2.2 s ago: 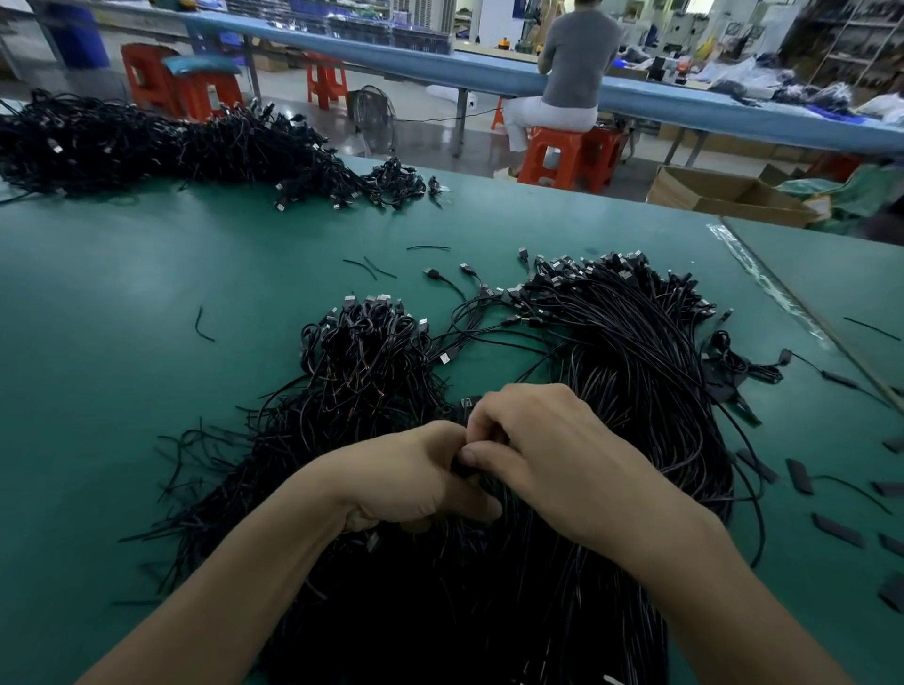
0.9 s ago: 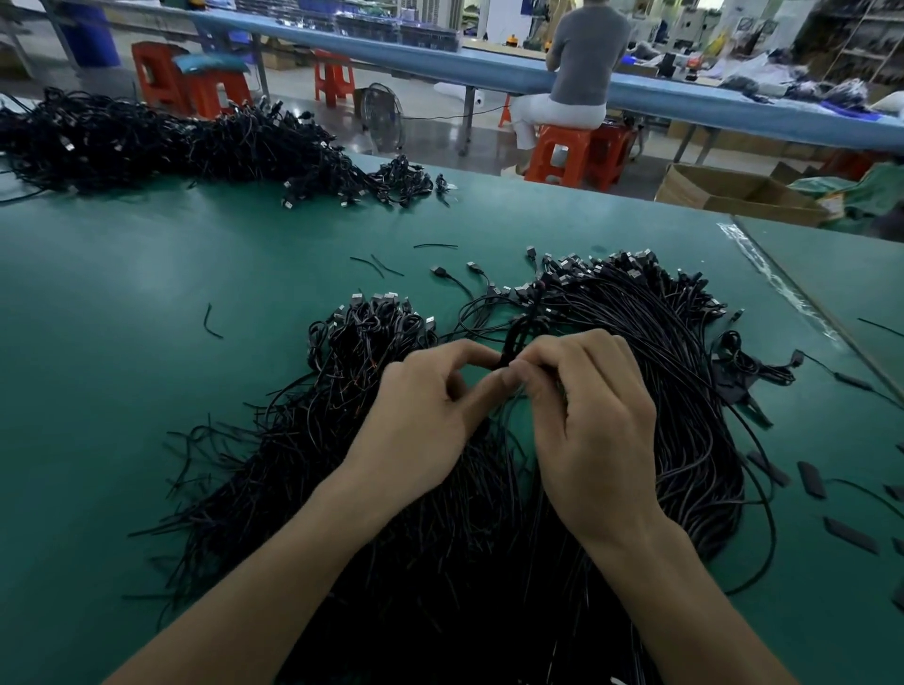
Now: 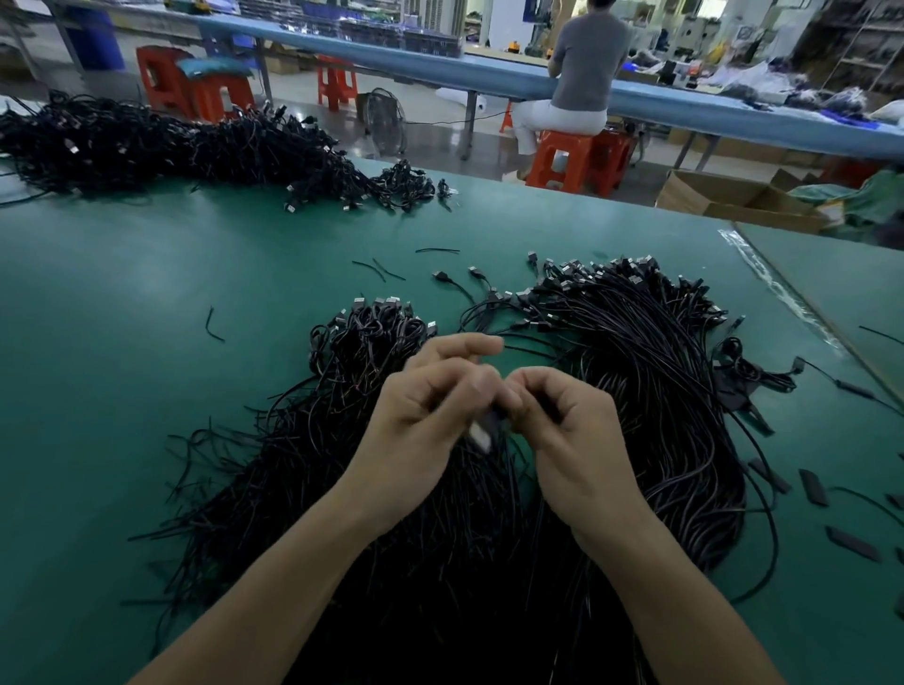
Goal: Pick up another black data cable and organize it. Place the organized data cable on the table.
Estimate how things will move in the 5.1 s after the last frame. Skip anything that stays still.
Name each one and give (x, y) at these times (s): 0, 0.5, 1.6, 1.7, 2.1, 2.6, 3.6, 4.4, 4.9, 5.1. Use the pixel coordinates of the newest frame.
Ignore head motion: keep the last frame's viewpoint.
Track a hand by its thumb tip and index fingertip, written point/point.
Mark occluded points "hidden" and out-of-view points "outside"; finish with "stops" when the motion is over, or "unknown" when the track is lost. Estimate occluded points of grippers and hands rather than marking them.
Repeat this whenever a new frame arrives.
black USB data cable: (492, 415) (477, 385) (501, 383) (497, 394) (464, 347) hidden hidden hidden hidden hidden
black USB data cable: hidden hidden hidden hidden hidden hidden (567, 377) (482, 361) (527, 333) (550, 331)
left hand: (491, 374)/(522, 396) (472, 378)/(482, 373) (489, 416)/(518, 380) (462, 406)/(515, 384) (472, 369)/(471, 341) (427, 318)/(403, 318) (495, 401)/(509, 376) (420, 251)/(421, 297) (501, 330)/(500, 345) (524, 341)/(499, 406)
right hand: (495, 379)/(488, 401) (485, 389)/(483, 407) (513, 385)/(492, 404) (514, 391)/(493, 408) (515, 401)/(522, 406) (550, 429)/(579, 437) (580, 358)/(555, 381) (581, 406)/(594, 448) (572, 333)/(553, 358) (647, 302)/(618, 314)

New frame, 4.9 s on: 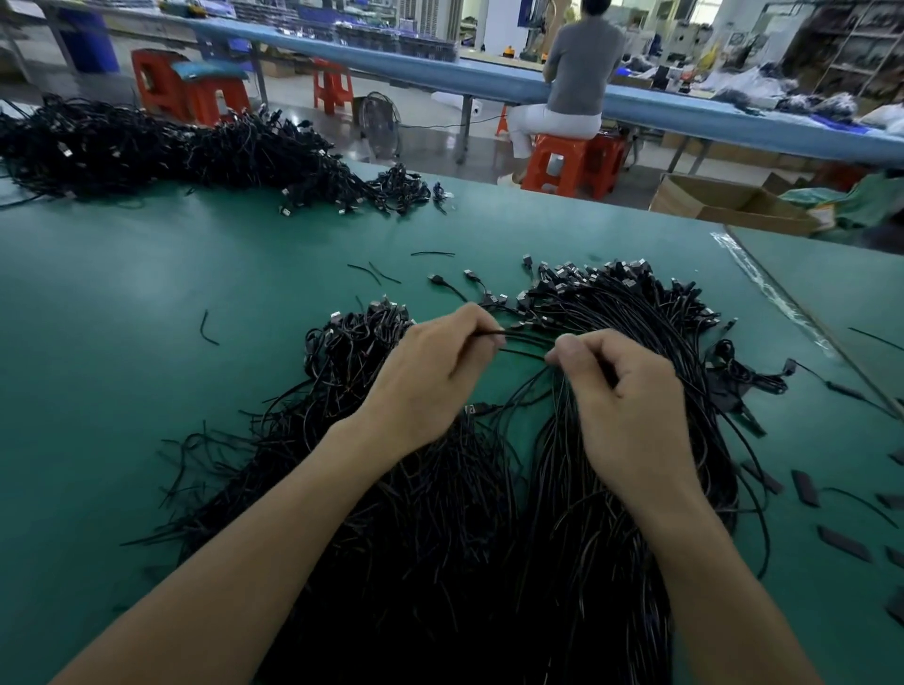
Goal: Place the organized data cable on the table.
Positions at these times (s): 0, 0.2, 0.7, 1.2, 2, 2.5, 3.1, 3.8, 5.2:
black USB data cable: (520, 336) (542, 334) (474, 414) (496, 406) (479, 425) (443, 371) (447, 436) (481, 442) (483, 394)
left hand: (494, 334)/(493, 348) (516, 344)/(492, 409) (474, 300)/(520, 321) (523, 348)/(528, 431) (506, 361)/(512, 449) (434, 290)/(489, 304) (510, 355)/(459, 432) (480, 344)/(508, 458) (480, 346)/(482, 403)
right hand: (564, 336)/(545, 361) (637, 305)/(609, 318) (486, 413)/(488, 448) (514, 368)/(528, 377) (487, 403)/(497, 419) (472, 414)/(461, 441) (493, 399)/(507, 405) (469, 379)/(490, 388) (502, 383)/(496, 376)

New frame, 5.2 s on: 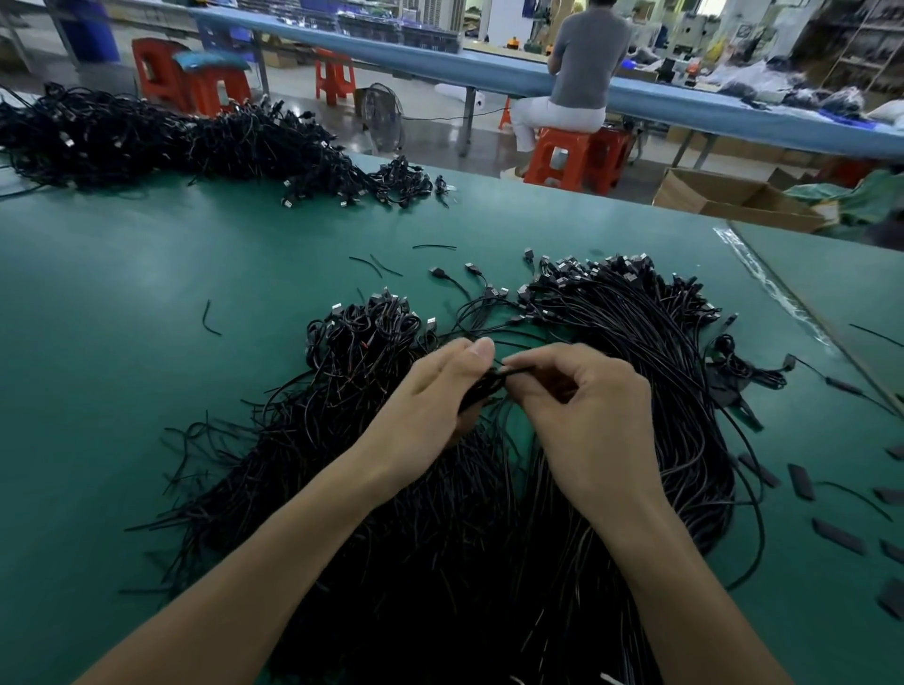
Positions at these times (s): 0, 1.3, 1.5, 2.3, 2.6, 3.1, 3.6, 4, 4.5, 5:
black USB data cable: (483, 386) (442, 455) (449, 425) (469, 451) (444, 452) (506, 361) (502, 367) (478, 364) (500, 375) (493, 378)
left hand: (481, 337)/(482, 394) (477, 372)/(450, 433) (481, 351)/(456, 420) (503, 510)/(466, 476) (487, 445)/(487, 434) (505, 369)/(507, 367) (488, 349)/(480, 323) (505, 388)/(497, 350) (512, 432)/(510, 380) (465, 337)/(527, 383)
right hand: (502, 374)/(496, 367) (476, 416)/(468, 415) (473, 412)/(472, 419) (461, 437)/(459, 436) (485, 412)/(485, 418) (506, 357)/(501, 364) (501, 371)/(485, 391) (493, 382)/(482, 390) (511, 367)/(502, 378) (504, 383)/(494, 378)

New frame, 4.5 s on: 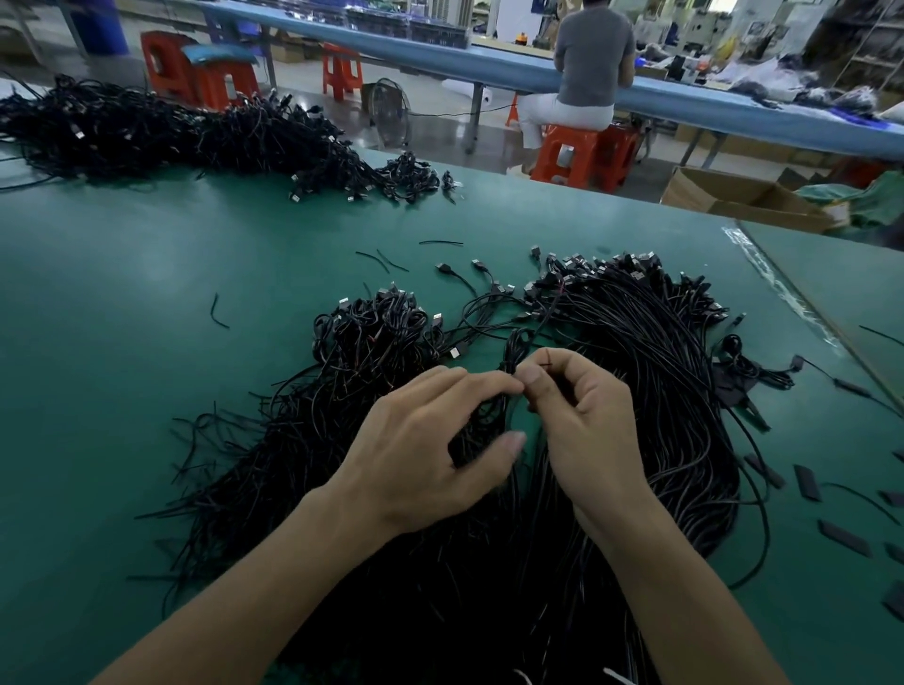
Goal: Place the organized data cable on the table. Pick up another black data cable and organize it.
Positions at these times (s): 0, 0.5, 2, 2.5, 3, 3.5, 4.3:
black USB data cable: (508, 370) (503, 372) (498, 379) (404, 283) (400, 318) hidden hidden
black USB data cable: hidden hidden hidden hidden hidden (582, 364) (429, 381)
left hand: (520, 426)/(518, 375) (476, 331)/(536, 378) (497, 410)/(496, 378) (418, 301)/(405, 268) (420, 316)/(413, 315) (402, 300)/(407, 297) (444, 288)/(472, 339)
right hand: (520, 362)/(511, 372) (513, 377)/(503, 372) (488, 407)/(484, 421) (545, 435)/(567, 452) (562, 428)/(575, 438) (587, 359)/(568, 371) (494, 399)/(512, 440)

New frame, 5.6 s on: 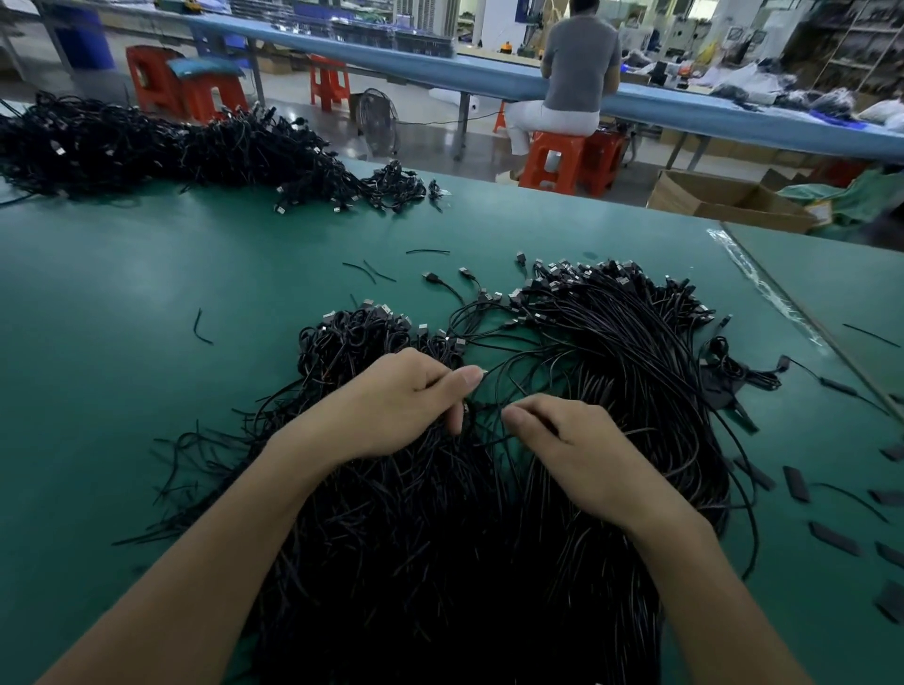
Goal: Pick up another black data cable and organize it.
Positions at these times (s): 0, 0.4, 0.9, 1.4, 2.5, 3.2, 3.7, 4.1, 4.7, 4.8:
black USB data cable: (487, 401) (491, 377) (447, 411) (435, 379) (430, 382) (433, 452) (449, 445) (396, 365) stops
left hand: (480, 366)/(456, 429) (484, 365)/(457, 435) (435, 318)/(481, 342) (459, 318)/(450, 396) (422, 305)/(460, 300) (484, 380)/(426, 445) (471, 357)/(516, 441) (397, 319)/(390, 396) (380, 313)/(407, 391) (391, 314)/(422, 392)
right hand: (507, 405)/(498, 418) (510, 372)/(503, 407) (469, 421)/(478, 462) (490, 365)/(479, 400) (453, 431)/(442, 457) (475, 421)/(489, 417) (460, 391)/(473, 391) (441, 468)/(464, 455) (459, 457)/(461, 474) (480, 409)/(476, 423)

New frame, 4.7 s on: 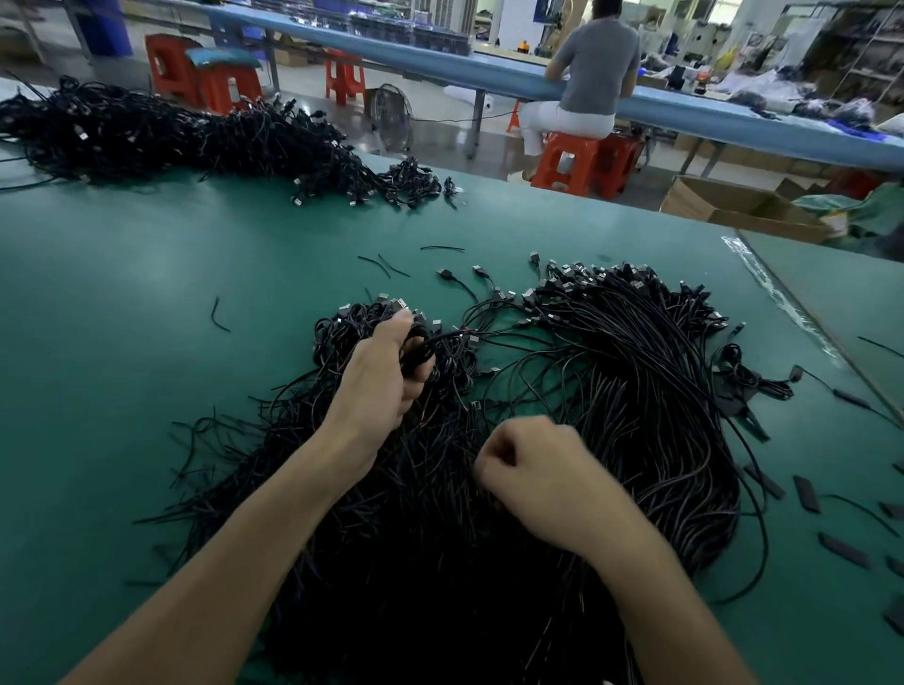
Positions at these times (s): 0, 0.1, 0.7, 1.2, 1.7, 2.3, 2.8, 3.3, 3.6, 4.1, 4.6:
black USB data cable: (418, 353) (425, 356) (483, 391) (511, 418) (487, 380) (472, 369) (477, 372) (472, 450) (478, 458) (487, 417) (511, 362)
black twist tie: hidden hidden hidden (505, 361) (490, 352) (417, 356) (434, 361) (475, 418) hidden hidden hidden
left hand: (404, 306)/(430, 384) (416, 308)/(444, 386) (472, 335)/(531, 351) (517, 363)/(561, 373) (473, 316)/(518, 327) (448, 307)/(528, 333) (477, 324)/(459, 406) (537, 436)/(485, 461) (526, 526)/(483, 481) (501, 397)/(515, 403) (488, 362)/(504, 336)
right hand: (476, 451)/(478, 469) (500, 405)/(496, 419) (492, 378)/(509, 370) (530, 355)/(554, 366) (522, 375)/(515, 393) (490, 384)/(489, 380) (480, 395)/(481, 403) (482, 423)/(488, 429) (475, 435)/(469, 432) (515, 377)/(518, 377) (519, 361)/(512, 368)

